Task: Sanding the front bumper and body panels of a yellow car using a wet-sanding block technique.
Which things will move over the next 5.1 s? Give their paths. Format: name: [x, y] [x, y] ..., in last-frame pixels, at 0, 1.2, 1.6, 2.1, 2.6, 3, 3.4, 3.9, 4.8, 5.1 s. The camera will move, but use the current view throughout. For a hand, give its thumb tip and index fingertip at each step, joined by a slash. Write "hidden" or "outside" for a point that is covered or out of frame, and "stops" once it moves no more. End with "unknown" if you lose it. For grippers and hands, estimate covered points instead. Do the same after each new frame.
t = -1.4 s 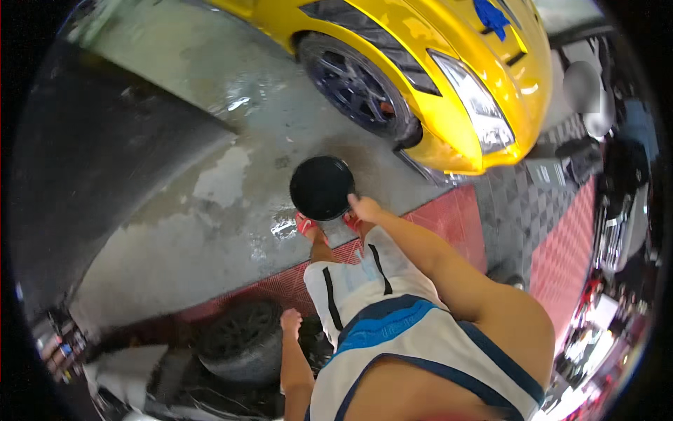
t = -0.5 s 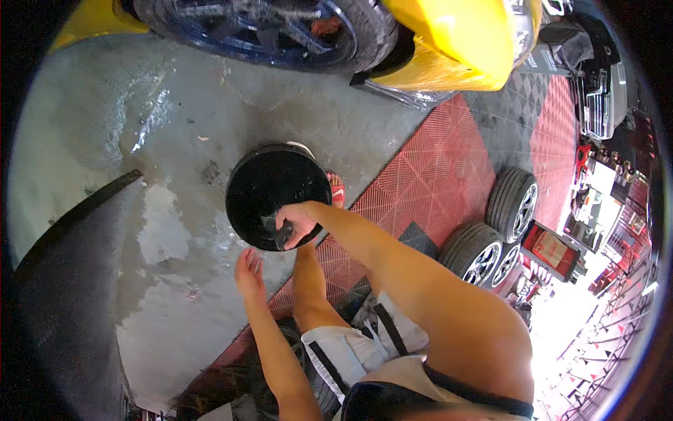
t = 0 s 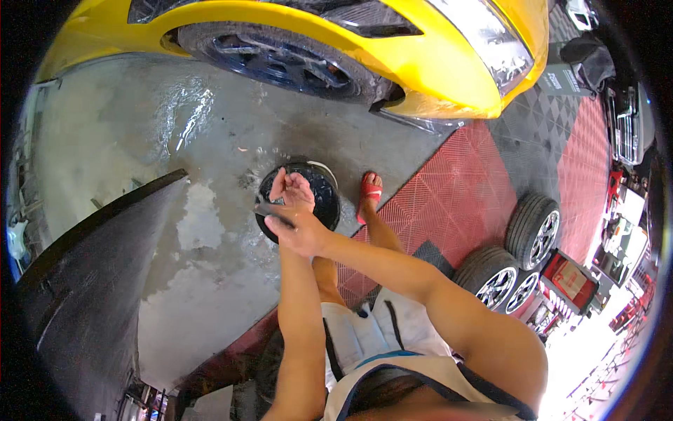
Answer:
dark gray sandpaper piece: [272, 214] [418, 67] [431, 65] [424, 60] [432, 62] [439, 66] [423, 52] [348, 6] [423, 76] [393, 62]
left hand: [268, 179]/[276, 180] [235, 32]/[207, 40] [213, 27]/[212, 22] [216, 14]/[198, 27] [217, 13]/[199, 25] [217, 11]/[197, 23] [220, 12]/[201, 25] [225, 9]/[212, 17] [212, 17]/[195, 32] [204, 21]/[191, 32]
right hand: [269, 225]/[265, 196] [417, 84]/[411, 40] [423, 86]/[418, 38] [410, 74]/[406, 28] [422, 81]/[424, 39] [426, 79]/[428, 38] [406, 69]/[399, 17] [360, 43]/outside [402, 91]/[404, 40] [394, 89]/[394, 31]

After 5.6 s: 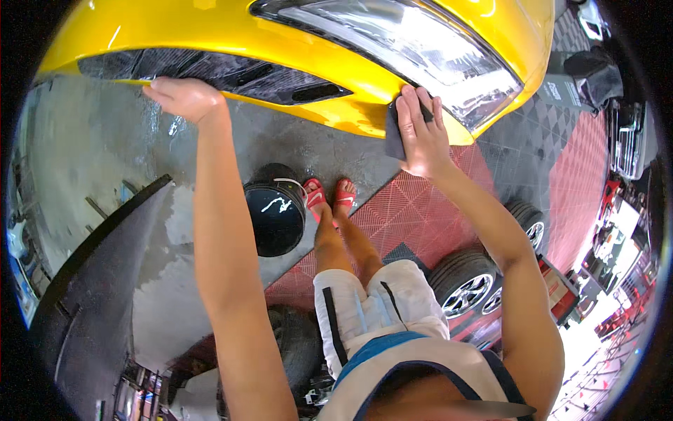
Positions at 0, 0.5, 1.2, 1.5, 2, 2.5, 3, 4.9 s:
dark gray sandpaper piece: [403, 127] [333, 102] [291, 81] [279, 76] [243, 61] [362, 100] [392, 105] [339, 96]
left hand: [159, 78]/[155, 77] [163, 79]/[156, 80] [169, 75]/[159, 81] [170, 75]/[158, 79] [175, 77]/[162, 83] [184, 69]/[167, 76] [181, 66]/[164, 74] [215, 82]/[198, 79]
right hand: [389, 150]/[391, 90] [332, 129]/[313, 60] [289, 99]/[277, 36] [269, 97]/[264, 34] [260, 91]/[239, 31] [348, 105]/[343, 55] [386, 119]/[386, 73] [336, 118]/[335, 61]

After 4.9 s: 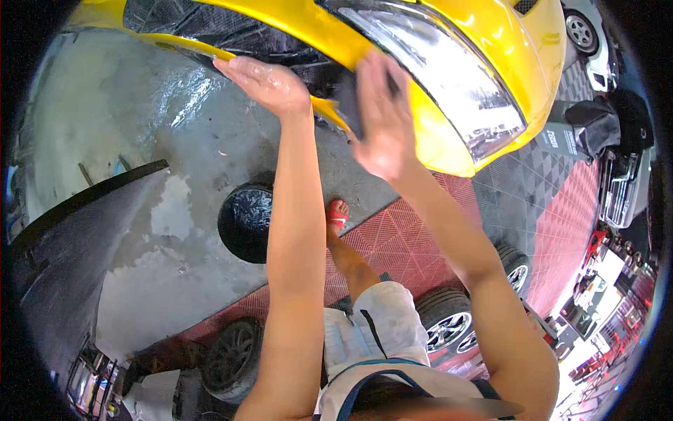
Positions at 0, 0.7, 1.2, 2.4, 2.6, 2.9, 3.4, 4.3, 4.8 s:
dark gray sandpaper piece: [360, 100] [243, 47] [272, 55] outside outside [295, 172] [255, 225] [314, 167] [373, 116]
left hand: [237, 63]/[218, 58] [240, 66]/[220, 68] [253, 64]/[220, 65] [273, 44]/[238, 46] [264, 53]/[235, 55] [299, 206]/[303, 162] [245, 215]/[247, 196] [280, 209]/[280, 212] [379, 110]/[337, 108]
right hand: [351, 123]/[365, 64] [282, 82]/[269, 18] [260, 79]/[267, 13] outside outside [306, 189]/[307, 163] [228, 87]/[236, 73] outside outside

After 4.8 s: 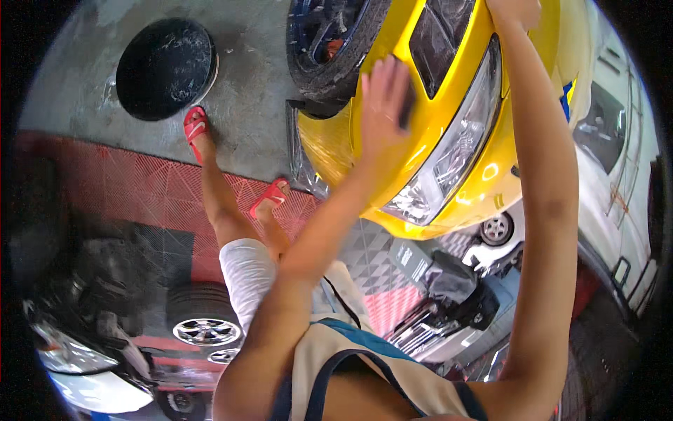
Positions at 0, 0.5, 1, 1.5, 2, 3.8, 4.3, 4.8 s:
dark gray sandpaper piece: [403, 102] [429, 145] [430, 92] [429, 119] [426, 69] [382, 110] [394, 174] [394, 179]
left hand: [407, 106]/[399, 70] [436, 144]/[423, 108] [428, 130]/[429, 90] [430, 128]/[427, 94] [429, 102]/[423, 65] [393, 140]/[372, 109] [389, 175]/[370, 146] [410, 180]/[391, 142]

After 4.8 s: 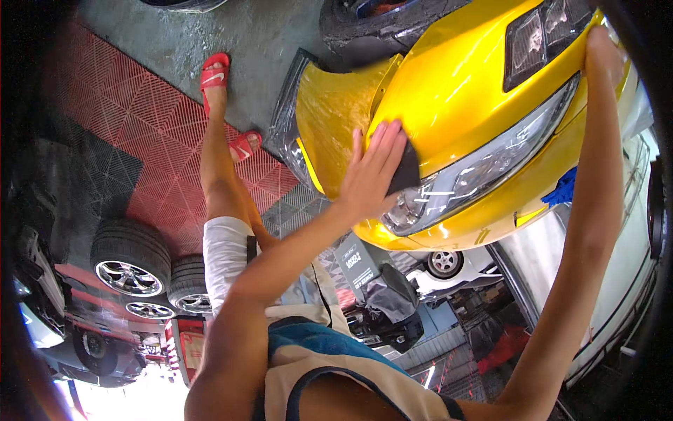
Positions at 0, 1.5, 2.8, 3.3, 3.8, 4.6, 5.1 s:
dark gray sandpaper piece: [401, 166] [483, 64] [333, 108] [255, 55] [201, 27] outside outside
left hand: [416, 175]/[415, 122] [461, 97]/[487, 44] [328, 99]/[327, 89] outside [218, 48]/[217, 31] [553, 5]/outside [552, 8]/outside

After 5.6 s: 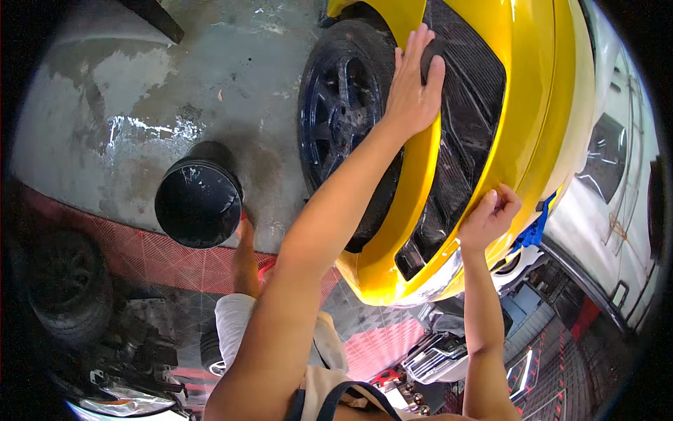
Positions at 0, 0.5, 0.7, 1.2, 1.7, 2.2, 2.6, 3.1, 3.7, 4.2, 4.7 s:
dark gray sandpaper piece: [429, 59] [437, 108] [408, 19] [418, 53] [429, 100] [417, 207] [397, 238] [389, 240] [404, 219] [424, 70] [222, 135]
left hand: [444, 79]/[426, 39] [449, 113]/[428, 75] [425, 23]/[409, 5] [418, 31]/[400, 13] [443, 118]/[435, 77] [425, 207]/[426, 172] [401, 240]/[402, 213] [389, 254]/[395, 231] [410, 230]/[405, 198] [438, 69]/[415, 47] [235, 137]/[234, 130]
right hand: [493, 191]/[500, 185] [498, 199]/[503, 194] [497, 193]/[503, 187] [497, 193]/[503, 188] [496, 184]/[501, 178] [495, 175]/[503, 172] [499, 164]/[507, 157] [500, 160]/[511, 152] [500, 168]/[506, 165] [495, 184]/[500, 180] [486, 201]/[492, 194]

